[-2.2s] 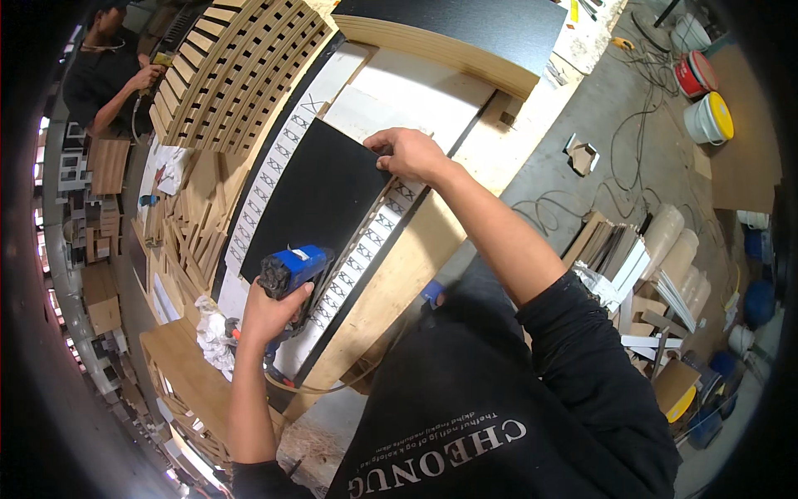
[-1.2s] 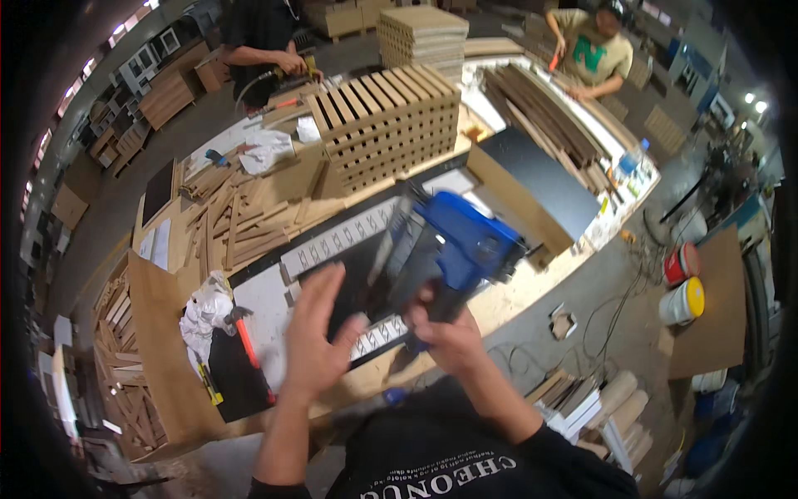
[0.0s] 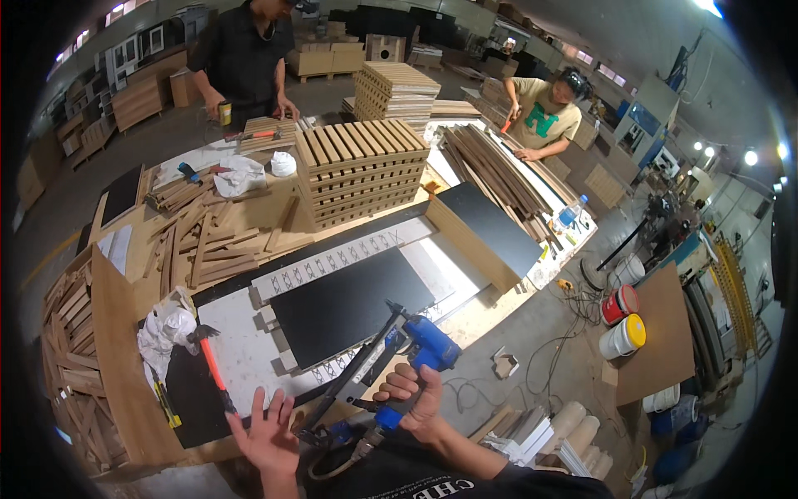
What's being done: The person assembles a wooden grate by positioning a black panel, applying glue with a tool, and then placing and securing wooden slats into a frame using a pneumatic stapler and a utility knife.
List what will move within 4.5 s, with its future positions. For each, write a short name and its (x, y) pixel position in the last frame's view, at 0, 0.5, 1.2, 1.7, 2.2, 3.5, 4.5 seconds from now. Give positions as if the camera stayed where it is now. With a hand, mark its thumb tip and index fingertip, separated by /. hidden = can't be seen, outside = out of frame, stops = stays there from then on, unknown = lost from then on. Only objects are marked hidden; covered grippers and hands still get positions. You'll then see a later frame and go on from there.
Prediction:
blue pneumatic nail gun: (401, 364) (319, 398) (315, 376) (348, 342) (330, 335) (355, 321) (367, 312)
left hand: (244, 412)/(271, 386) (276, 422)/(258, 398) (320, 393)/(309, 357) (362, 349)/(348, 347) (343, 345)/(328, 343) (365, 328)/(355, 327) (377, 321)/(365, 319)
right hand: (426, 368)/(417, 382) (324, 431)/(311, 405) (380, 363)/(376, 328) (429, 296)/(432, 287) (419, 299)/(420, 286) (416, 296)/(411, 289) (414, 297)/(409, 290)

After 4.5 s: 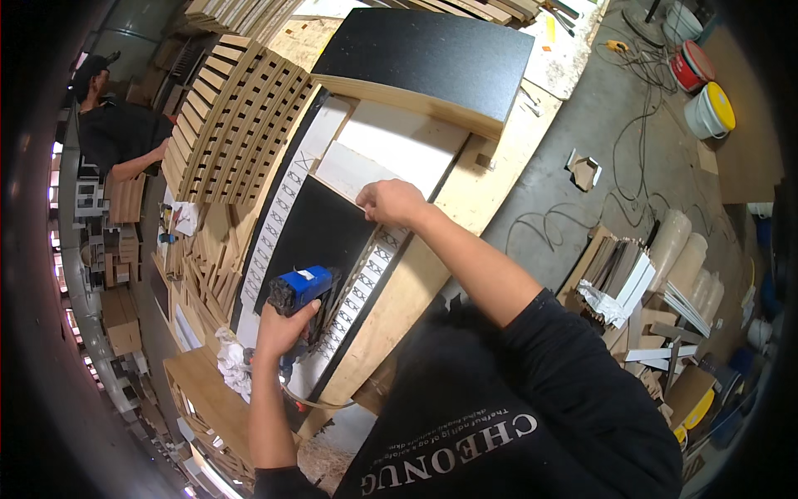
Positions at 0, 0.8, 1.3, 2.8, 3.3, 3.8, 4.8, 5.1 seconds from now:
blue pneumatic nail gun: (302, 299) (308, 298) (300, 285) (436, 216) (482, 237) (489, 223) (256, 358) (266, 346)
left hand: (315, 305)/(308, 304) (320, 302)/(311, 302) (306, 290)/(300, 296) (392, 295)/(360, 270) (415, 392)/(374, 332) (292, 319)/(322, 277) (274, 373)/(269, 360) (269, 360)/(256, 334)
right hand: (369, 214)/(363, 206) (371, 211)/(364, 207) (383, 204)/(378, 198) (426, 246)/(419, 261) (526, 237)/(515, 257) (509, 228)/(504, 245) (376, 336)/(364, 315) (384, 204)/(387, 191)

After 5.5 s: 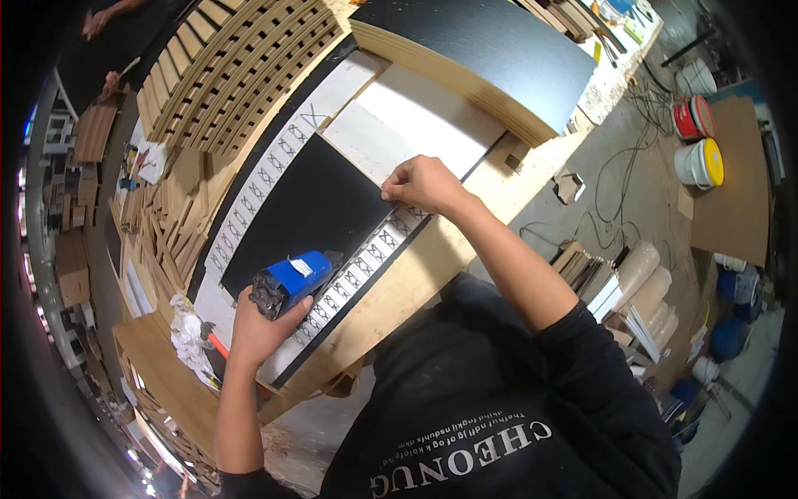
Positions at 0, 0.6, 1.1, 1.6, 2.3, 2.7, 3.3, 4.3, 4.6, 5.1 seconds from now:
blue pneumatic nail gun: (291, 287) (289, 273) (266, 285) (245, 296) (265, 314) (277, 299) (300, 284) (307, 263) (308, 261) (311, 257)
left hand: (306, 303)/(295, 292) (301, 290)/(286, 272) (265, 309)/(252, 292) (254, 333)/(230, 302) (282, 317)/(269, 310) (294, 305)/(280, 295) (320, 287)/(305, 285) (322, 264)/(309, 268) (325, 263)/(311, 267) (328, 263)/(314, 262)
right hand: (388, 194)/(391, 193) (381, 195)/(381, 187) (348, 320)/(324, 287) (346, 283)/(330, 253) (388, 251)/(394, 247) (357, 298)/(341, 279) (388, 192)/(391, 183) (385, 197)/(384, 197) unknown

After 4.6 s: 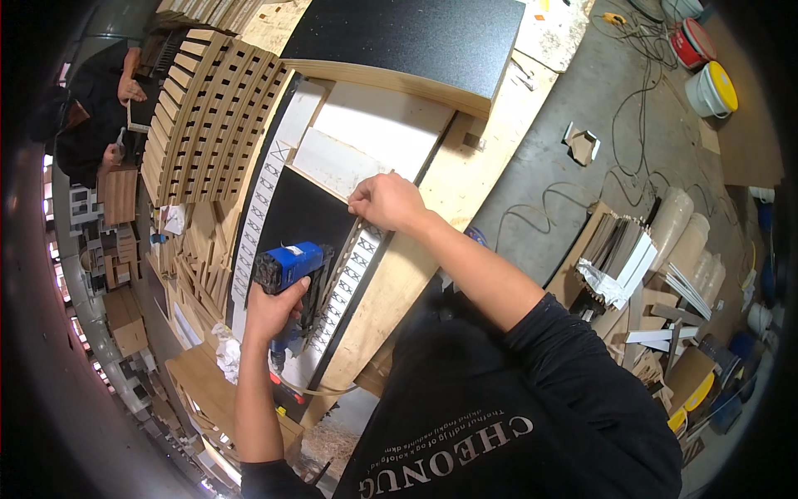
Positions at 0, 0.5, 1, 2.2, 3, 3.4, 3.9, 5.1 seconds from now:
blue pneumatic nail gun: (294, 279) (294, 276) (299, 265) (306, 246) (283, 257) (258, 306) (267, 373) (604, 329)
left hand: (308, 279)/(299, 284) (308, 279)/(299, 279) (313, 267)/(305, 268) (322, 248)/(312, 248) (306, 250)/(310, 253) (244, 370)/(210, 358) (302, 415)/(269, 413) (344, 364)/(333, 338)

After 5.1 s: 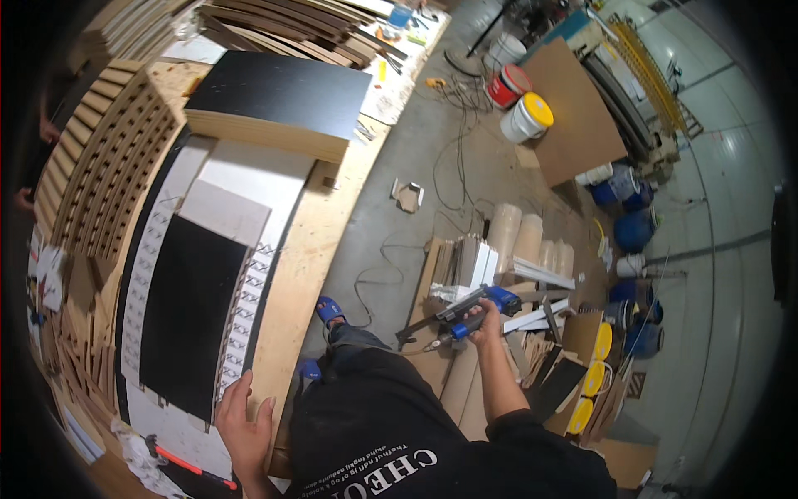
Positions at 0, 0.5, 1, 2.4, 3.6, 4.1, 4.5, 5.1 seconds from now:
blue pneumatic nail gun: (476, 312) (467, 287) (456, 285) (453, 262) (479, 168) (484, 179) stops
left hand: (265, 404)/(246, 376) (299, 362)/(284, 332) (274, 372)/(257, 346) (223, 181)/(223, 169) (202, 98)/(199, 100) (202, 103)/(198, 104) (194, 95)/(192, 99) (191, 95)/(190, 98)
right hand: (483, 298)/(482, 302) (474, 277)/(471, 278) (460, 269)/(462, 277) (462, 253)/(459, 257) (473, 184)/(469, 187) (477, 195)/(475, 197) (476, 192)/(473, 194) (477, 182)/(472, 187)

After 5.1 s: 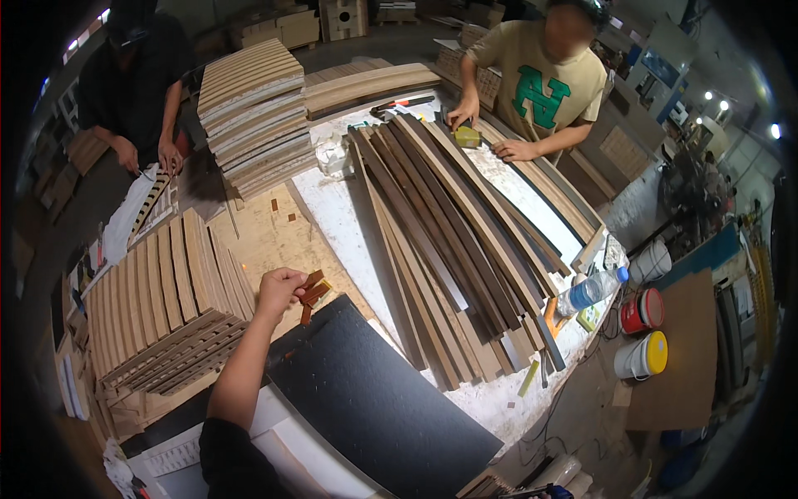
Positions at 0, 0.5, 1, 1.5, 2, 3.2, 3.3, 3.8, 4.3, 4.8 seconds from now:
blue pneumatic nail gun: (549, 493) outside outside outside outside outside outside outside stops
copper-colored strip of nails: (312, 279) (365, 382) outside outside outside outside outside outside outside outside
left hand: (305, 280)/(304, 281) (353, 391)/(351, 370) outside outside outside outside outside outside outside outside
right hand: (543, 489)/(537, 488) (535, 490)/(530, 493) outside outside outside outside stops

